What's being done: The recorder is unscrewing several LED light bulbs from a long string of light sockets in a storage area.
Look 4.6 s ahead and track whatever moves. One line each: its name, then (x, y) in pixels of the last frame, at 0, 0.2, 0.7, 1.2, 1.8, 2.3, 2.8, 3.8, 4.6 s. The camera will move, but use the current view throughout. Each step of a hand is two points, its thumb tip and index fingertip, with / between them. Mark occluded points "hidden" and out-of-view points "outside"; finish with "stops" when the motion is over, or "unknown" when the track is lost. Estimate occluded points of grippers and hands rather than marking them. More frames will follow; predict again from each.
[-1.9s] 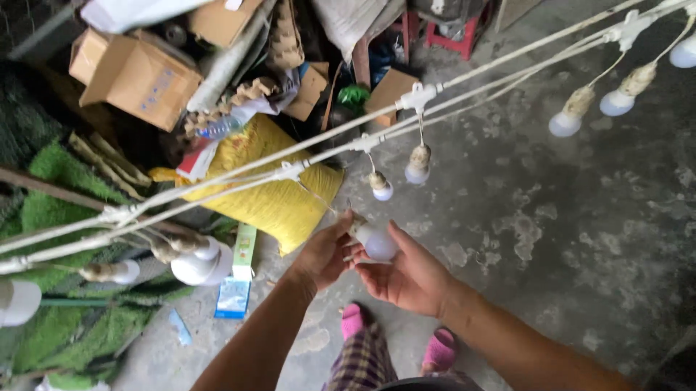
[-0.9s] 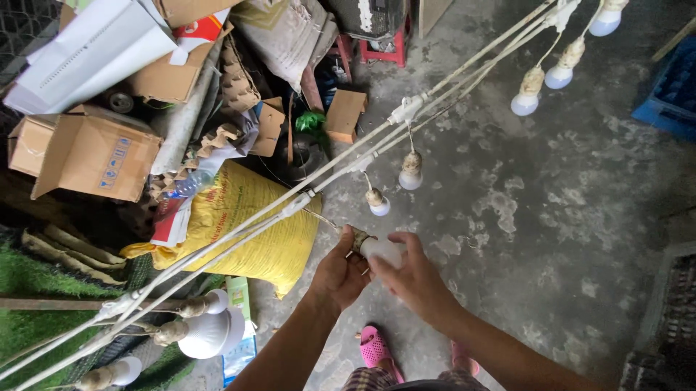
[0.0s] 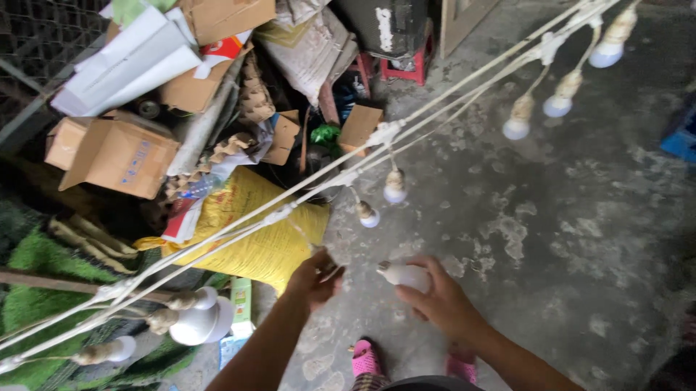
white LED bulb: (409, 278) (516, 295) outside outside outside outside outside outside outside
left hand: (320, 249)/(326, 258) (318, 266)/(319, 261) (379, 237)/(378, 241) outside/(691, 216) outside outside outside outside outside
right hand: (399, 289)/(410, 270) (506, 295)/(515, 295) outside outside outside outside outside outside outside

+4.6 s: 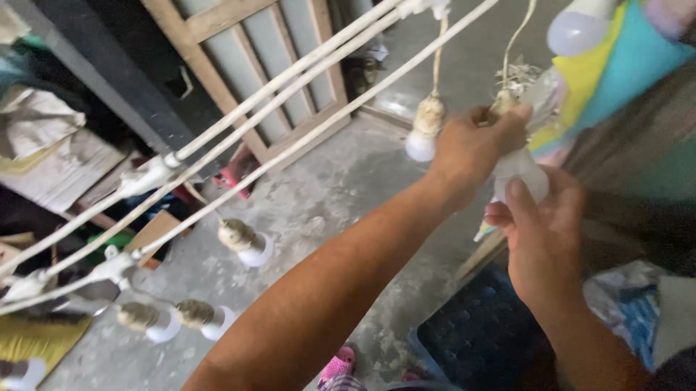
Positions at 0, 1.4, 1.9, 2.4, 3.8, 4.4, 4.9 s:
white LED bulb: (520, 178) (551, 234) (529, 208) (543, 215) (488, 154) stops
white LED bulb: (421, 144) (421, 144) (421, 144) (421, 144) (469, 184) (477, 173) (467, 171)
left hand: (525, 109)/(508, 123) (548, 124)/(524, 134) (540, 133)/(513, 136) (545, 137)/(518, 134) (472, 141)/(467, 125) (470, 120)/(452, 114) (461, 116)/(441, 108)
right hand: (519, 186)/(537, 167) (571, 174)/(519, 210) (582, 175)/(506, 197) (567, 184)/(506, 200) (489, 160)/(453, 193) (487, 174)/(475, 157) (497, 157)/(447, 179)

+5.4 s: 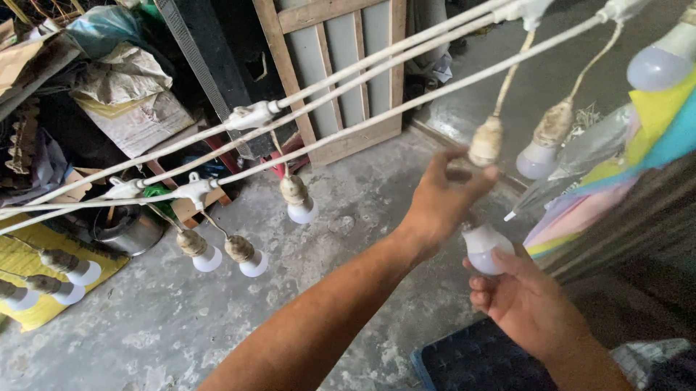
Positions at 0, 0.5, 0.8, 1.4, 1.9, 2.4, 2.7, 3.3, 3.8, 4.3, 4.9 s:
white LED bulb: (487, 248) (426, 272) (356, 312) outside outside outside outside outside outside outside outside
left hand: (493, 169)/(464, 159) (403, 265)/(404, 259) (331, 304)/(340, 295) outside outside outside outside outside outside outside outside
right hand: (501, 253)/(485, 244) (444, 268)/(421, 264) (376, 300)/(360, 296) outside outside outside outside outside outside outside outside

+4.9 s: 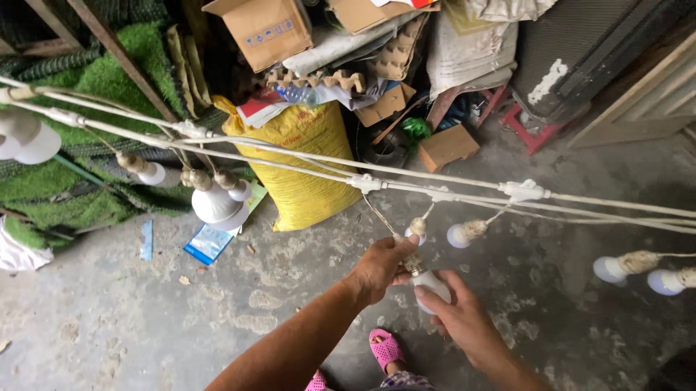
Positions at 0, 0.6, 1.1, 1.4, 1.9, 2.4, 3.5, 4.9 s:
white LED bulb: (431, 291) (443, 281) (437, 277) (433, 278) (421, 272) (390, 261) (367, 225) hidden
left hand: (413, 237)/(417, 247) (419, 230)/(424, 242) (413, 228)/(421, 241) (412, 228)/(419, 241) (161, 146)/(173, 153) outside unknown
right hand: (420, 291)/(425, 282) (469, 263)/(432, 281) (425, 271)/(438, 264) (439, 270)/(429, 275) (419, 270)/(416, 269) (382, 263)/(386, 252) (364, 236)/(372, 233) outside

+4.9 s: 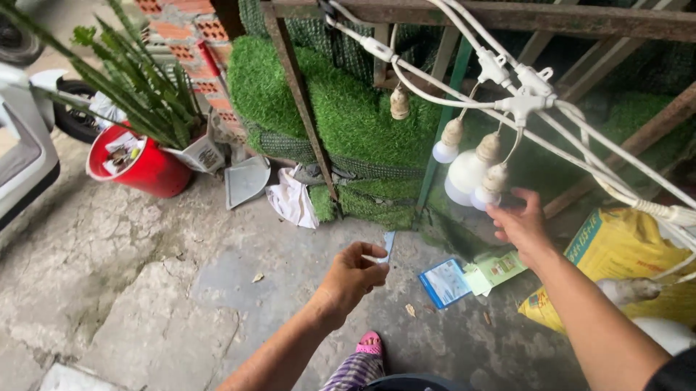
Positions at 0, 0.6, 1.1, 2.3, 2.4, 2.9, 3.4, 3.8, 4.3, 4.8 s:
white LED bulb: (611, 291) (596, 284) (599, 334) (641, 359) (640, 359) (635, 361) (668, 372) outside outside outside
left hand: (388, 270)/(384, 259) (415, 280)/(413, 275) (617, 287)/(591, 293) (653, 317)/(648, 306) (654, 315)/(648, 307) (654, 316)/(648, 311) (641, 304)/(619, 297) (576, 277)/(566, 275) outside outside
right hand: (487, 209)/(514, 191) (595, 275)/(626, 283) (656, 333)/(596, 312) (695, 360)/(656, 358) outside/(637, 360) outside/(629, 361) (666, 382)/outside outside outside unknown

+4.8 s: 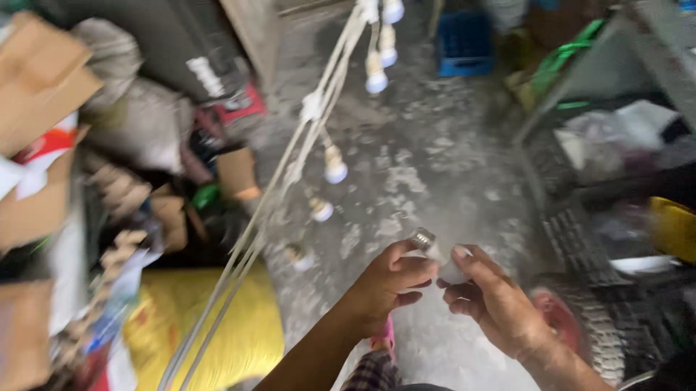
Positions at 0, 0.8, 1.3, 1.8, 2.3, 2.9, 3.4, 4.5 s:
white LED bulb: (448, 263) (509, 97) (557, 8) outside outside outside outside outside
left hand: (429, 266)/(421, 247) (504, 69)/(514, 86) outside/(561, 2) outside outside outside outside outside
right hand: (464, 253)/(449, 258) (538, 90)/(519, 98) (586, 1)/(552, 18) outside outside outside outside outside

